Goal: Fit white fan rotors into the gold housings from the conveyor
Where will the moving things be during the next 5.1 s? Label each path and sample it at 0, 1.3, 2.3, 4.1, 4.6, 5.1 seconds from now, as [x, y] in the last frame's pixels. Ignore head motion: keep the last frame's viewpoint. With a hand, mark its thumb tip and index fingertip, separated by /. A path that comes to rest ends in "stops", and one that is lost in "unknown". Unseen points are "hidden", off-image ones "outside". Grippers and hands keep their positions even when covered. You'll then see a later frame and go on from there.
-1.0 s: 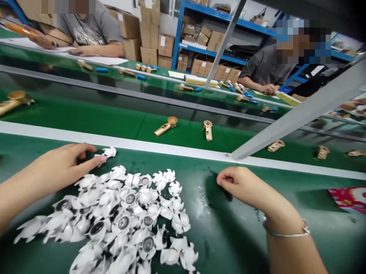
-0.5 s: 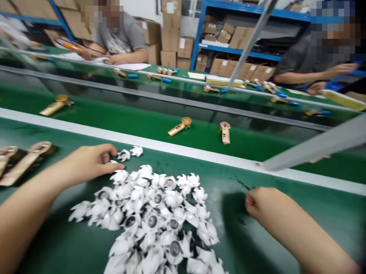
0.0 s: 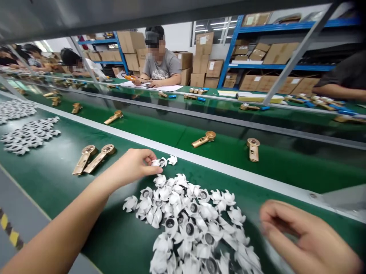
gold fan housing: [253, 149] [253, 149] [218, 192] [212, 143] stops
white fan rotor: [156, 163] [207, 205] [187, 184] hidden hidden hidden
white fan rotor: [163, 162] [163, 162] [163, 162] [162, 160] [176, 161] [188, 190]
left hand: [167, 174]/[158, 169] [217, 225]/[209, 192] [198, 206]/[191, 177] [167, 165]/[161, 158] [181, 168]/[179, 156] [195, 205]/[193, 183]

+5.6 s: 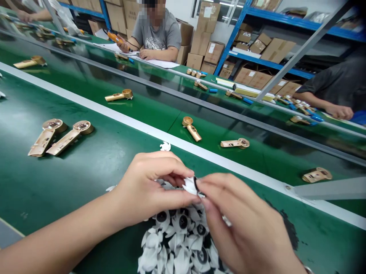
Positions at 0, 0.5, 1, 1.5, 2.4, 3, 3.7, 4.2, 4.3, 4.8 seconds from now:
gold fan housing: [235, 143] [226, 140] [228, 197] [214, 188] [245, 139] [205, 137] stops
white fan rotor: [192, 186] [173, 147] hidden [177, 196] hidden hidden hidden hidden hidden hidden
white fan rotor: [165, 145] [165, 145] [165, 145] [165, 145] [165, 145] [159, 145] [173, 162] [194, 188] [193, 189] [187, 180]
left hand: [198, 201]/[196, 180] [178, 151]/[178, 145] [200, 219]/[203, 184] [198, 202]/[206, 176] [167, 146]/[171, 137] [167, 150]/[164, 142] [171, 148]/[161, 145] [204, 211]/[191, 178] [203, 215]/[189, 180] [205, 198]/[186, 178]
right hand: [208, 205]/[193, 194] [229, 139]/[230, 132] [216, 224]/[225, 176] [203, 203]/[212, 168] [235, 133]/[240, 129] [290, 227]/[277, 227] [253, 199]/[256, 208] [207, 188]/[204, 201] [205, 188]/[202, 200] [207, 205]/[189, 198]

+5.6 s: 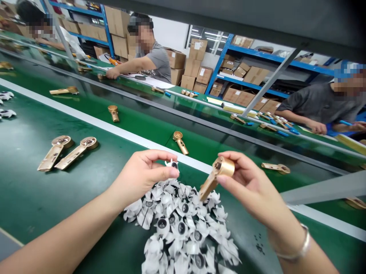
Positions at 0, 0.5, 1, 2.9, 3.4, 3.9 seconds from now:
gold fan housing: [217, 175] [194, 194] [193, 196] [203, 149] [208, 147] [208, 147]
white fan rotor: [172, 165] [180, 186] [181, 190] hidden hidden hidden
white fan rotor: hidden hidden hidden [147, 182] [156, 170] [167, 157]
left hand: [182, 171]/[177, 161] [193, 214]/[190, 180] [192, 217]/[191, 182] [154, 176]/[156, 168] unknown
right hand: [217, 174]/[218, 156] [191, 206]/[189, 174] [191, 207]/[189, 171] [194, 140]/[195, 134] [277, 227]/[270, 228] [267, 231]/[262, 238]

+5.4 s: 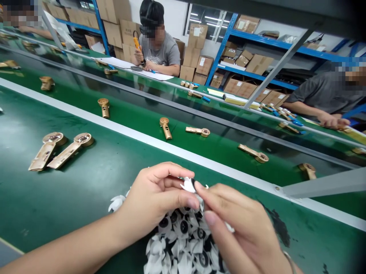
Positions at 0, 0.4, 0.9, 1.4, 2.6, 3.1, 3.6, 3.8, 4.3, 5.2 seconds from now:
gold fan housing: [198, 132] [191, 129] [215, 198] [206, 203] [227, 175] [248, 159] stops
white fan rotor: [189, 186] [174, 156] [188, 182] [192, 194] [218, 154] hidden hidden hidden hidden hidden
white fan rotor: hidden hidden hidden hidden hidden [150, 181] [176, 185] [194, 188] [197, 198] [171, 152]
left hand: [200, 203]/[195, 180] [178, 153]/[176, 151] [197, 203]/[192, 173] [198, 215]/[201, 184] [177, 166]/[176, 150] [155, 185]/[157, 176] unknown
right hand: [213, 214]/[191, 199] [195, 125]/[196, 121] [223, 201]/[219, 170] [207, 210]/[212, 178] [213, 159]/[217, 155] [262, 195]/[258, 193] [272, 232]/[267, 239] [258, 218]/[259, 228] [207, 199]/[207, 207] [178, 127]/[182, 120]

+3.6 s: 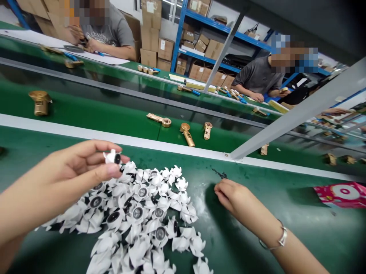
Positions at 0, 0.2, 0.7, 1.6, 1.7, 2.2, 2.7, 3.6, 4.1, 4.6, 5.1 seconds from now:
gold fan housing: [159, 119] [159, 119] [159, 119] [159, 119] [106, 107] [122, 178] [119, 180] [100, 182] [84, 182] [64, 177] [84, 202]
white fan rotor: [114, 177] [125, 175] [128, 183] [94, 142] [83, 139] [109, 157] [116, 169] [116, 174] [115, 175] [117, 174] [106, 220]
right hand: [219, 191]/[217, 197] [205, 184]/[206, 191] [141, 182]/[139, 189] [127, 115]/[132, 107] [123, 109]/[127, 105] [133, 177]/[135, 144] [126, 186]/[129, 149] [124, 188]/[133, 152] [125, 186]/[132, 152] [122, 188]/[132, 154] [107, 247]/[100, 194]

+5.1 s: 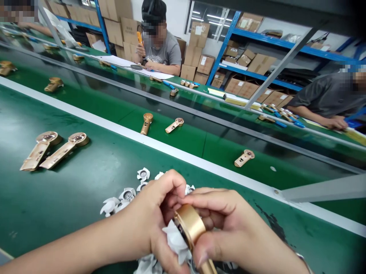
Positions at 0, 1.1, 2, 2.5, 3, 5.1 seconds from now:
gold fan housing: [193, 231] [168, 197] [251, 159] [246, 161] stops
gold fan housing: [174, 125] [174, 125] [174, 125] [174, 125] [174, 125] [128, 135]
white fan rotor: [176, 238] [171, 212] hidden hidden hidden hidden
white fan rotor: hidden hidden [148, 174] [155, 170] [164, 165] hidden
left hand: outside/[177, 202] [181, 226]/[176, 172] [149, 167]/[151, 167] unknown
right hand: outside/[177, 212] [149, 240]/[153, 192] [249, 162]/[250, 158] [277, 252]/[263, 249] [236, 208]/[235, 216] [127, 130]/[130, 115]

